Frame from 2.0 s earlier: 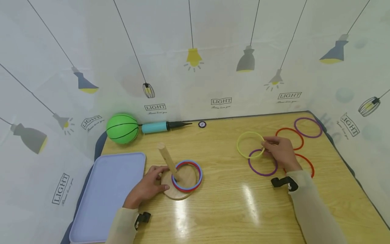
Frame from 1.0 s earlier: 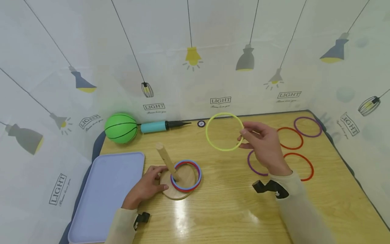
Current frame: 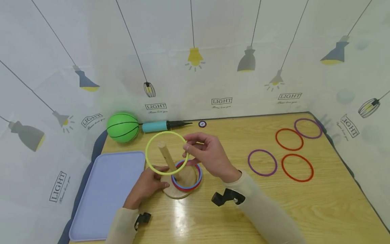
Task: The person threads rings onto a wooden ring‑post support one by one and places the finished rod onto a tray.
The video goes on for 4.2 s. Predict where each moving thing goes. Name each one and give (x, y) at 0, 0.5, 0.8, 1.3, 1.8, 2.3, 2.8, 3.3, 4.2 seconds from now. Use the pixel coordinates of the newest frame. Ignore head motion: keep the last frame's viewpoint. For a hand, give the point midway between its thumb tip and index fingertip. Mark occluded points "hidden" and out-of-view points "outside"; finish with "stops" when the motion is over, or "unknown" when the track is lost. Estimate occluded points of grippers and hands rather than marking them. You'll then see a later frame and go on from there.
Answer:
yellow ring: (167, 153) (179, 166) (184, 171) (187, 173) stops
right hand: (185, 143) (192, 154) (195, 159) (197, 163) (204, 161) (219, 160) (242, 153) (263, 148) (264, 152)

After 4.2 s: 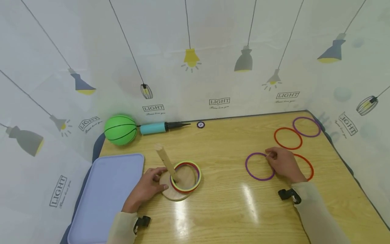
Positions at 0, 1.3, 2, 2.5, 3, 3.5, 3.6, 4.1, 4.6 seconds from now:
purple ring: (260, 167) (226, 150) (184, 147) (167, 160) (177, 168) (184, 175) stops
right hand: (263, 152) (236, 143) (202, 141) (185, 150) (189, 159) (195, 164) (195, 165) (197, 165) (208, 164)

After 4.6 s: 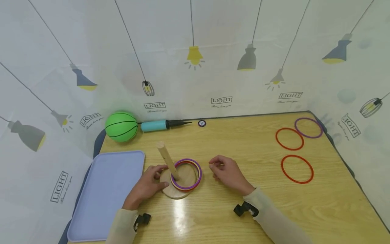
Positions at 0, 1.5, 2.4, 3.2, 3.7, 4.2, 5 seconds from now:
red ring: (297, 169) (297, 169) (297, 169) (288, 168) (270, 153) (249, 141) (199, 136)
right hand: (209, 163) (278, 147) (296, 152) (292, 158) (278, 146) (260, 134) (215, 127)

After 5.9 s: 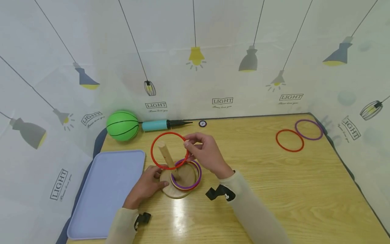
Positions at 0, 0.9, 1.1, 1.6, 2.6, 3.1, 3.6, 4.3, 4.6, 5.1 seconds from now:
red ring: (170, 150) (186, 171) stops
red ring: (290, 140) (290, 140) (290, 140) (290, 140) (290, 140) (290, 140) (290, 140) (291, 143) (284, 144) (280, 146)
right hand: (185, 141) (197, 161) (198, 161) (201, 159) (250, 143) (268, 136) (279, 133) (287, 134) (287, 136) (284, 138)

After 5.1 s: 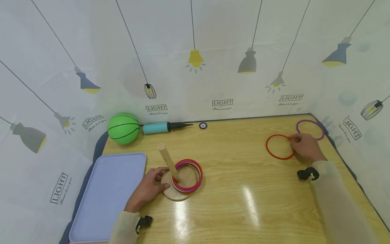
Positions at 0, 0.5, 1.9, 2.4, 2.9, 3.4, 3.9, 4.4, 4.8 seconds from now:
red ring: (280, 147) (268, 145) (222, 133) (197, 132) (176, 142) (168, 151) (180, 161) (185, 170) (186, 173)
right hand: (285, 139) (274, 137) (235, 126) (213, 125) (193, 134) (184, 140) (192, 150) (196, 159) (197, 162)

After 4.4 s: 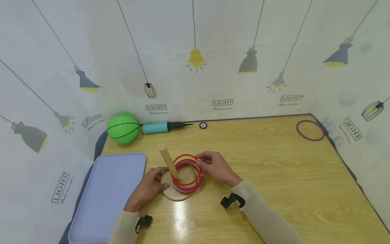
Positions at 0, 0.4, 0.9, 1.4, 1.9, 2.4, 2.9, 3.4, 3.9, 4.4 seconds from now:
purple ring: (310, 130) (310, 130) (310, 130) (310, 130) (310, 130) (310, 130) (310, 130) (311, 131) (298, 136) (289, 144)
right hand: (196, 159) (197, 162) (204, 160) (226, 150) (253, 140) (274, 130) (298, 126) (310, 131) (302, 134) (294, 137)

